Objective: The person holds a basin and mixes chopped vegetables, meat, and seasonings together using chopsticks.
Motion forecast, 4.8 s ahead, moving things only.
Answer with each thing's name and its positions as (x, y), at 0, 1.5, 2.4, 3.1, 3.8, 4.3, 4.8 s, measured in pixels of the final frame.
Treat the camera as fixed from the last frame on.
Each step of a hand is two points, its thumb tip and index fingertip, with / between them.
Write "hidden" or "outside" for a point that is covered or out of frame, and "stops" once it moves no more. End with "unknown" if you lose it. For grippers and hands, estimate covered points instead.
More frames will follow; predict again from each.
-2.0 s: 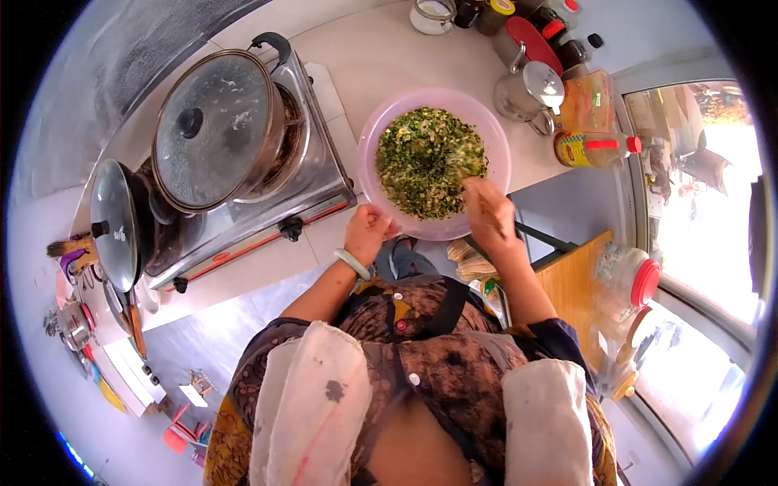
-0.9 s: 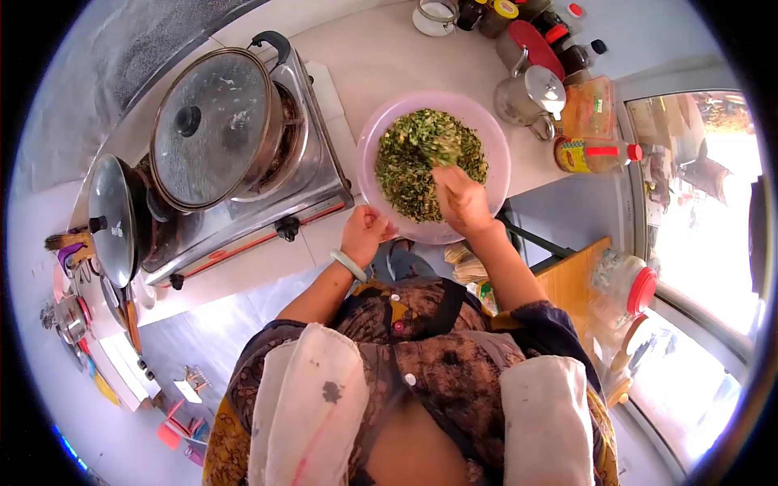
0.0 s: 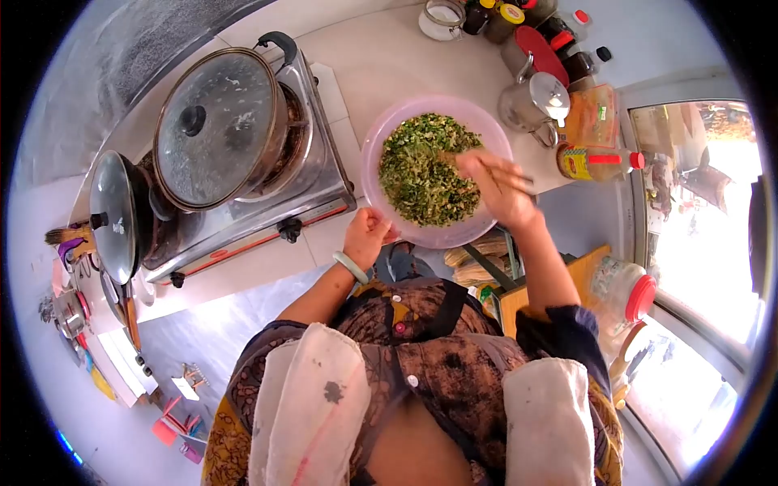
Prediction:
pair of wooden chopsticks: (486, 170) (510, 183) (478, 147) (491, 182) (512, 164) (467, 141) (472, 141)
right hand: (476, 159)/(468, 159) (503, 165)/(497, 162) (468, 136)/(459, 146) (477, 172)/(473, 168) (502, 146)/(490, 150) (461, 129)/(455, 141) (465, 127)/(454, 137)

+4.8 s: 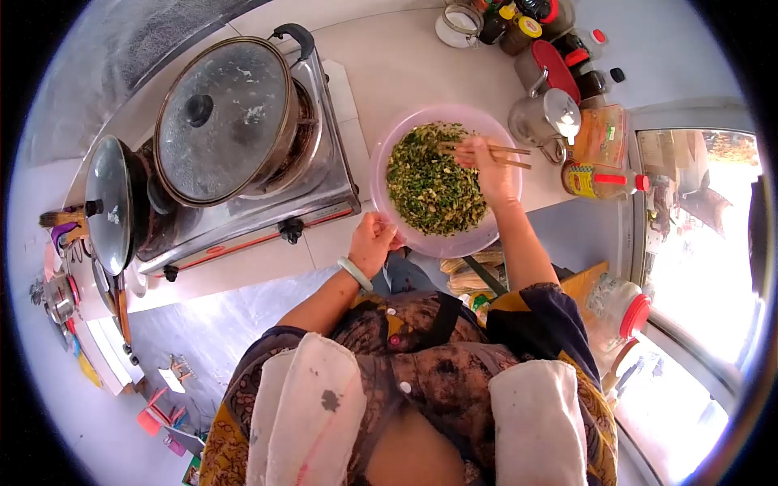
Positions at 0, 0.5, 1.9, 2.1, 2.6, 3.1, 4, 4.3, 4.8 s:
pair of wooden chopsticks: (484, 153) (476, 129) (522, 208) (501, 192) (523, 177) (499, 222) (513, 190) (514, 214) (526, 173)
right hand: (479, 138)/(466, 147) (478, 116)/(470, 124) (514, 196)/(510, 194) (491, 177)/(483, 178) (518, 162)/(508, 163) (483, 217)/(477, 211) (495, 177)/(492, 172) (499, 199)/(491, 205) (516, 164)/(508, 165)

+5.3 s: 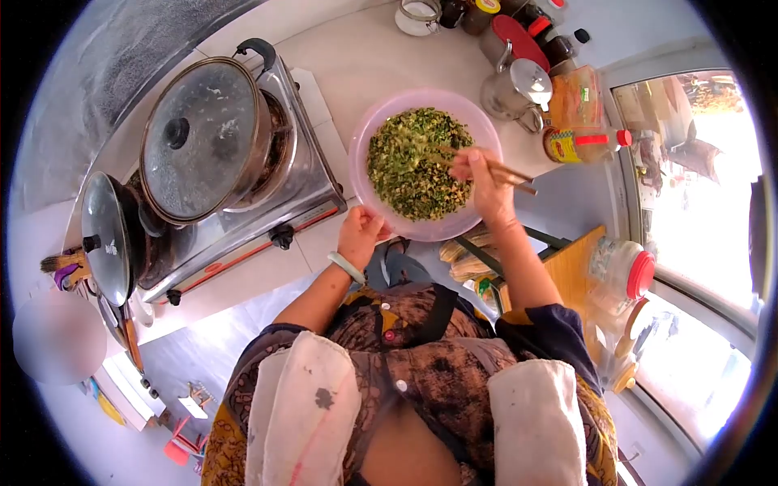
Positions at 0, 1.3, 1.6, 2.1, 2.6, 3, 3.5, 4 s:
pair of wooden chopsticks: (490, 169) (500, 197) (495, 173) (487, 228) (518, 183) (488, 201) (510, 199) (481, 196)
left hand: (380, 217)/(377, 213) (379, 218)/(377, 217) (387, 221)/(385, 221) (379, 219)/(377, 218) (402, 238)/(400, 231) (383, 221)/(382, 220) (376, 223)/(377, 216) (399, 240)/(402, 242)
right hand: (474, 154)/(461, 153) (491, 186)/(483, 188) (480, 157)/(471, 161) (479, 215)/(471, 220) (513, 168)/(504, 170) (473, 185)/(466, 186) (506, 194)/(501, 196) (469, 178)/(462, 177)

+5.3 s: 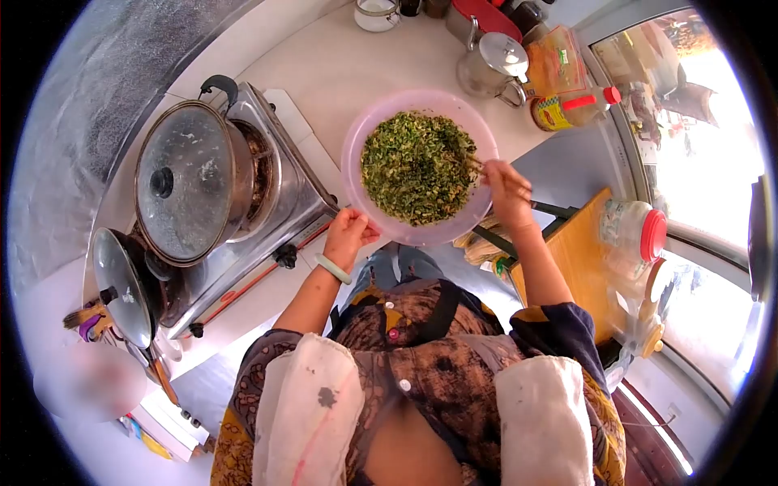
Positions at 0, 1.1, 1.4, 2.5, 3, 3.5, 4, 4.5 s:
pair of wooden chopsticks: (501, 179) (444, 225) (472, 186) (486, 195) (486, 149) (435, 197) (496, 208) (457, 175)
right hand: (487, 170)/(484, 166) (431, 216)/(422, 209) (467, 182)/(462, 177) (472, 189)/(465, 185) (473, 146)/(466, 144) (416, 191)/(412, 195) (481, 201)/(475, 201) (434, 159)/(429, 169)

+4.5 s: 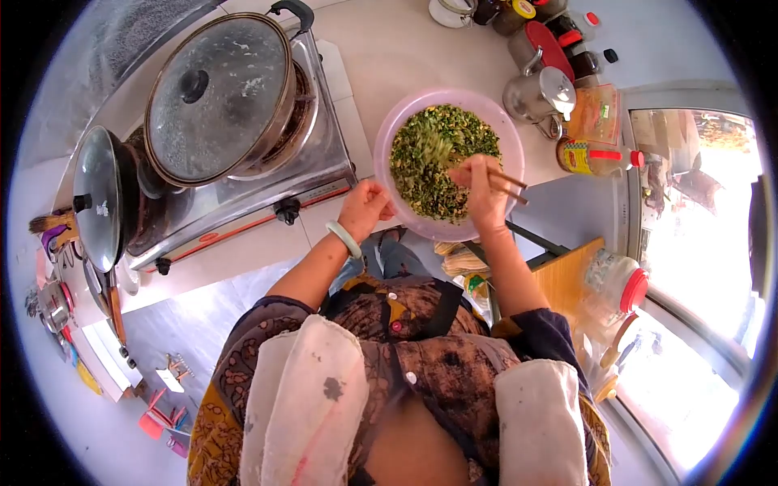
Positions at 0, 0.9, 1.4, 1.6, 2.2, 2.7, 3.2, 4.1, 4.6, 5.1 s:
pair of wooden chopsticks: (492, 180) (465, 191) (510, 222) (476, 225) (473, 225) (474, 200) (456, 205) (453, 141) (486, 186) (531, 138)
right hand: (477, 158)/(467, 167) (447, 182)/(443, 183) (496, 213)/(491, 210) (458, 216)/(452, 211) (460, 217)/(455, 210) (470, 189)/(462, 187) (436, 194)/(435, 194) (443, 144)/(438, 142) (471, 182)/(466, 184) (518, 132)/(512, 133)

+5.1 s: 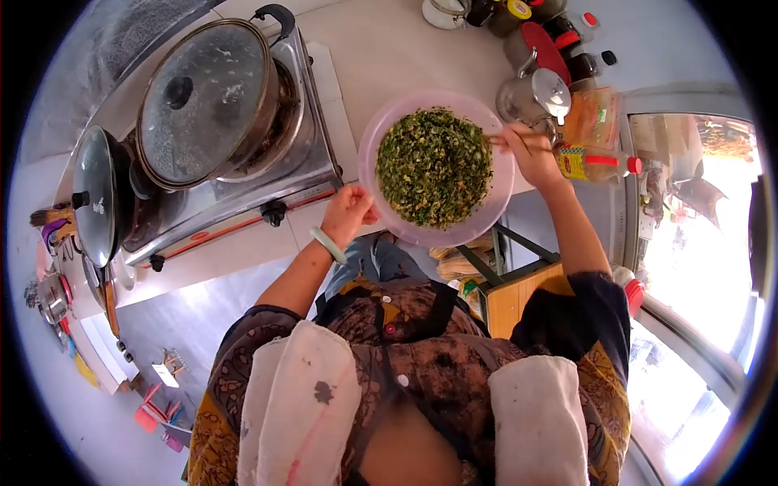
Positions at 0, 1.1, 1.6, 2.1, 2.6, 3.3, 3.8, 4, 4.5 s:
pair of wooden chopsticks: (520, 142) (485, 93) (497, 97) (534, 161) (525, 192) (521, 197) (514, 215) (517, 218) (518, 225)
right hand: (506, 136)/(501, 138) (476, 88)/(471, 92) (480, 93)/(483, 106) (530, 153)/(526, 161) (518, 185)/(512, 186) (521, 189)/(513, 186) (523, 203)/(507, 199) (518, 207)/(510, 206) (526, 215)/(512, 211)

